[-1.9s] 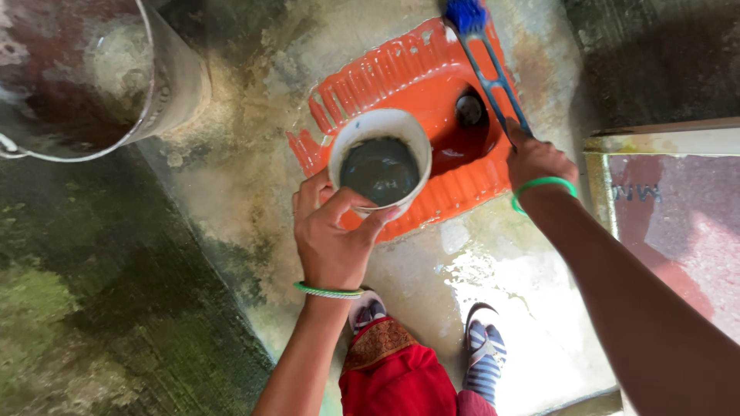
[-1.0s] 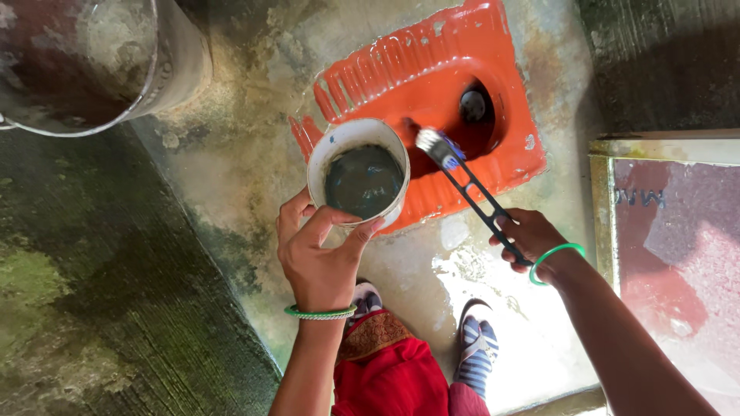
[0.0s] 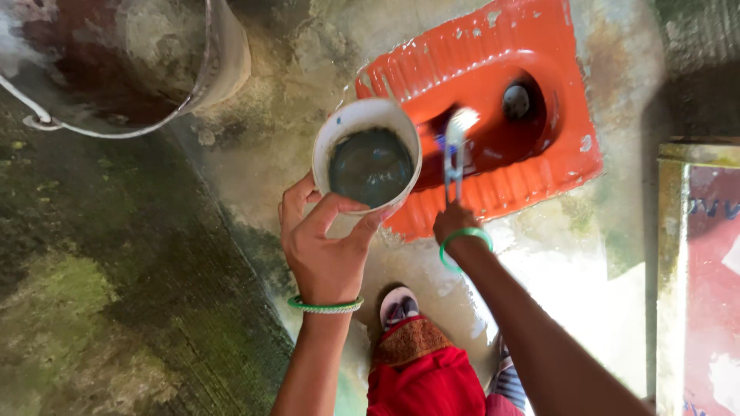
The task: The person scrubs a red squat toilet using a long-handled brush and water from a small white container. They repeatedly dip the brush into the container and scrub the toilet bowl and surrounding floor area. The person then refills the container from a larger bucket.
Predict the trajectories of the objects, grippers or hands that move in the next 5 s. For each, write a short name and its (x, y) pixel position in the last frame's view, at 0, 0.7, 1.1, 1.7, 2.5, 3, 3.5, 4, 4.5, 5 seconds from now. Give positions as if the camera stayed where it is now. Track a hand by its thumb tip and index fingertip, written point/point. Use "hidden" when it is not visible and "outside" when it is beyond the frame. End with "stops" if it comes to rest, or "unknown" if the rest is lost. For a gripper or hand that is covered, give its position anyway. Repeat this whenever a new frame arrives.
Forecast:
small white plastic container: (367, 157) (299, 184) (285, 196) (291, 200) (211, 228) (283, 256) (292, 207) (282, 250) (301, 220) (305, 245)
long-handled blue toilet brush: (453, 168) (393, 228) (401, 240) (382, 180) (311, 243) (379, 266) (376, 206) (388, 235) (392, 221) (376, 199)
left hand: (390, 215)/(364, 208) (326, 240)/(303, 233) (315, 250)/(291, 243) (323, 253)/(293, 251) (251, 265)/(218, 268) (312, 290)/(283, 290) (328, 240)/(297, 248) (302, 279)/(281, 288) (330, 256)/(305, 260) (335, 287)/(314, 293)
right hand: (438, 215)/(451, 209) (411, 294)/(417, 267) (416, 301)/(419, 277) (422, 265)/(420, 223) (353, 302)/(352, 272) (417, 339)/(418, 306) (413, 284)/(417, 253) (425, 306)/(415, 269) (424, 301)/(416, 261) (420, 275)/(406, 239)

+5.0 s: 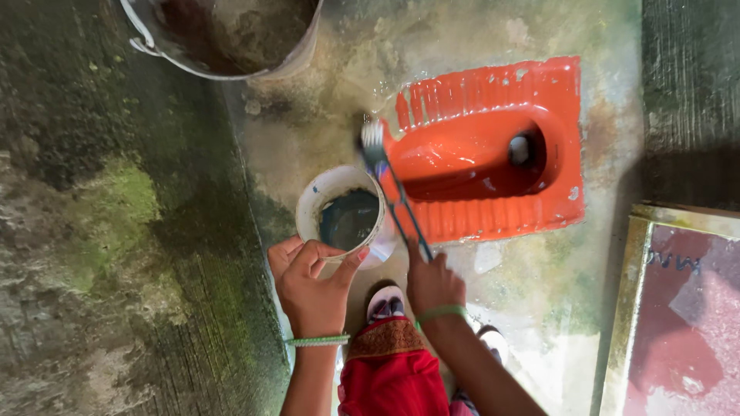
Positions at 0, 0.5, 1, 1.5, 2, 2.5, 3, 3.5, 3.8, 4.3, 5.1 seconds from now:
small white plastic container: (343, 214) (351, 227) (368, 207) (372, 204) (376, 204) (372, 207) (368, 205) (391, 199) (390, 192) (411, 189) (432, 171)
long-handled blue toilet brush: (397, 195) (422, 160) (469, 156) (463, 172) (485, 164) (490, 150) (505, 134) (507, 146) (519, 137) (549, 129) (573, 209)
left hand: (363, 255)/(342, 257) (374, 264)/(357, 264) (387, 244)/(367, 244) (394, 241)/(376, 242) (391, 243)/(372, 242) (388, 244)/(372, 245) (384, 243)/(368, 244) (406, 245)/(388, 238) (410, 234)/(392, 230) (419, 233)/(406, 225) (437, 218)/(426, 208)
right hand: (423, 269)/(416, 236) (436, 226)/(438, 199) (474, 217)/(477, 189) (477, 230)/(477, 203) (497, 219)/(498, 194) (499, 199)/(506, 191) (512, 191)/(520, 178) (513, 204)/(520, 186) (522, 197)/(527, 178) (544, 190)/(551, 170) (565, 265)/(572, 241)

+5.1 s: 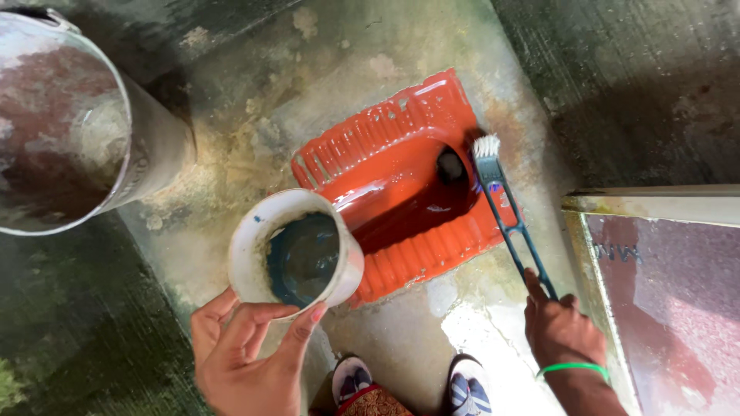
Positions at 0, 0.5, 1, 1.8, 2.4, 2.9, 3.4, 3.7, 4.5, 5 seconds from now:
small white plastic container: (294, 252) (318, 234) (344, 224) (366, 219) (369, 219) (365, 222) (359, 221) (354, 224) (358, 223) (362, 229)
long-handled blue toilet brush: (512, 224) (499, 235) (527, 226) (526, 149) (531, 151) (512, 137) (509, 125) (518, 169) (501, 135) (517, 152)
left hand: (318, 310)/(296, 304) (340, 293)/(319, 283) (358, 286)/(341, 274) (376, 284)/(361, 270) (378, 285)/(364, 272) (378, 286)/(362, 273) (375, 286)/(360, 273) (372, 290)/(355, 276) (375, 291)/(358, 278) (377, 296)/(359, 280)
right hand: (526, 293)/(525, 260) (519, 298)/(515, 271) (544, 307)/(545, 275) (531, 231)/(533, 208) (534, 232)/(538, 208) (521, 218)/(525, 190) (518, 203)/(522, 174) (532, 239)/(531, 211) (521, 213)/(521, 194) (524, 235)/(525, 206)

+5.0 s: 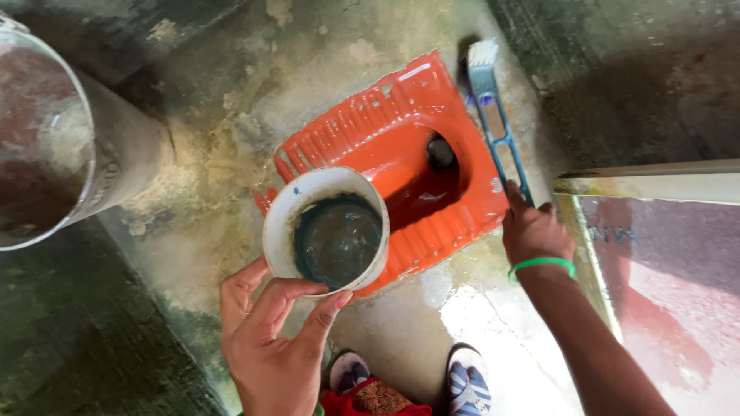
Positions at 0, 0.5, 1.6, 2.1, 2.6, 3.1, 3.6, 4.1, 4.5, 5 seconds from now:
small white plastic container: (326, 231) (334, 233) (335, 246) (313, 248) (284, 255) (278, 259) (272, 268) (262, 277) (256, 280) (257, 283)
long-handled blue toilet brush: (499, 135) (512, 163) (467, 190) (415, 211) (415, 186) (364, 223) (366, 201) (405, 173) (369, 203) (370, 232)
left hand: (345, 300)/(325, 285) (351, 302)/(333, 287) (349, 313)/(331, 301) (332, 312)/(311, 302) (304, 318)/(286, 312) (300, 325)/(282, 318) (297, 329)/(275, 322) (291, 336)/(268, 330) stops
right hand: (511, 221)/(511, 190) (522, 255)/(522, 221) (505, 257)/(496, 229) (432, 269)/(434, 253) (405, 251)/(417, 230) (391, 288)/(391, 271) (380, 244)/(378, 239) (400, 223)/(407, 212) (383, 261)/(388, 242) (408, 294)/(396, 263)

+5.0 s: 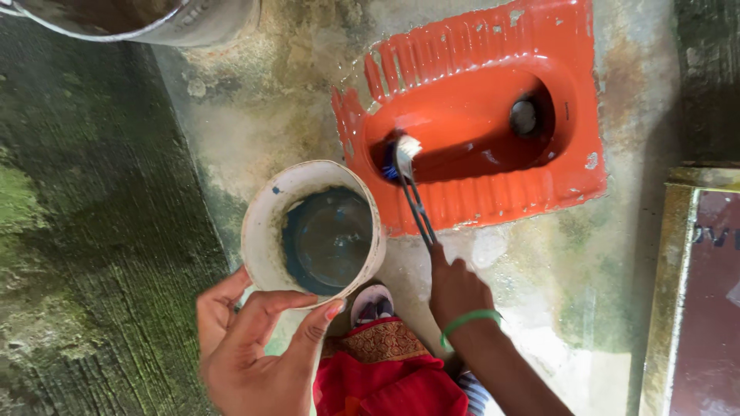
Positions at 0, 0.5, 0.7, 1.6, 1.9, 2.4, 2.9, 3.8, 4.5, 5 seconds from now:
long-handled blue toilet brush: (416, 203) (414, 201) (425, 198) (443, 197) (514, 183) (487, 159) (431, 167) (395, 201) (509, 188) (524, 176)
right hand: (440, 281)/(435, 244) (445, 268)/(438, 242) (459, 238)/(465, 227) (482, 240)/(490, 239) (518, 234)/(522, 233) (473, 202)/(488, 207) (447, 207)/(446, 201) (411, 254)/(413, 229) (485, 243)/(487, 234) (537, 230)/(537, 212)

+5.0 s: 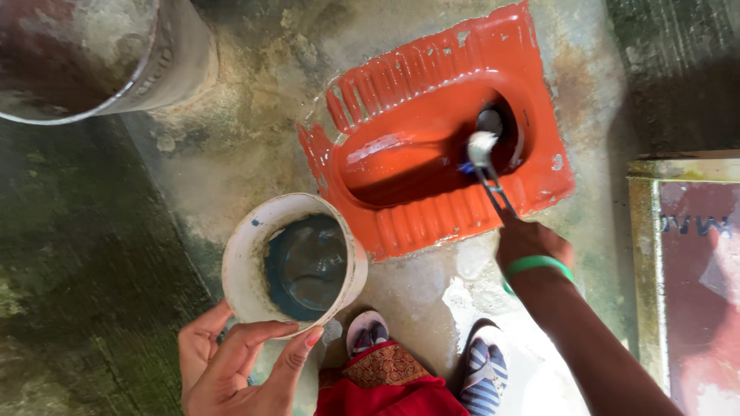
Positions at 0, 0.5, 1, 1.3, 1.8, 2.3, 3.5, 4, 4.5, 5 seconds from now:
small white plastic container: (294, 265) (343, 256) (425, 250) (474, 249) (485, 243) (430, 235) (340, 211) (336, 214) (318, 228) (307, 242)
long-handled blue toilet brush: (493, 185) (537, 227) (567, 201) (583, 242) (589, 214) (579, 177) (513, 80) (475, 72) (432, 86) (411, 118)
left hand: (314, 336)/(296, 325) (356, 328)/(342, 312) (432, 323)/(419, 303) (477, 320)/(459, 308) (489, 317)/(473, 301) (440, 302)/(423, 287) (356, 281)/(338, 270) (351, 284)/(330, 273) (339, 288)/(318, 290) (340, 285)/(315, 287)
right hand: (511, 235)/(510, 218) (572, 327)/(561, 288) (579, 307)/(577, 272) (592, 338)/(586, 300) (599, 309)/(590, 267) (590, 267)/(586, 226) (527, 180)/(525, 141) (492, 173)/(491, 133) (463, 187)/(453, 147) (454, 219)/(440, 173)

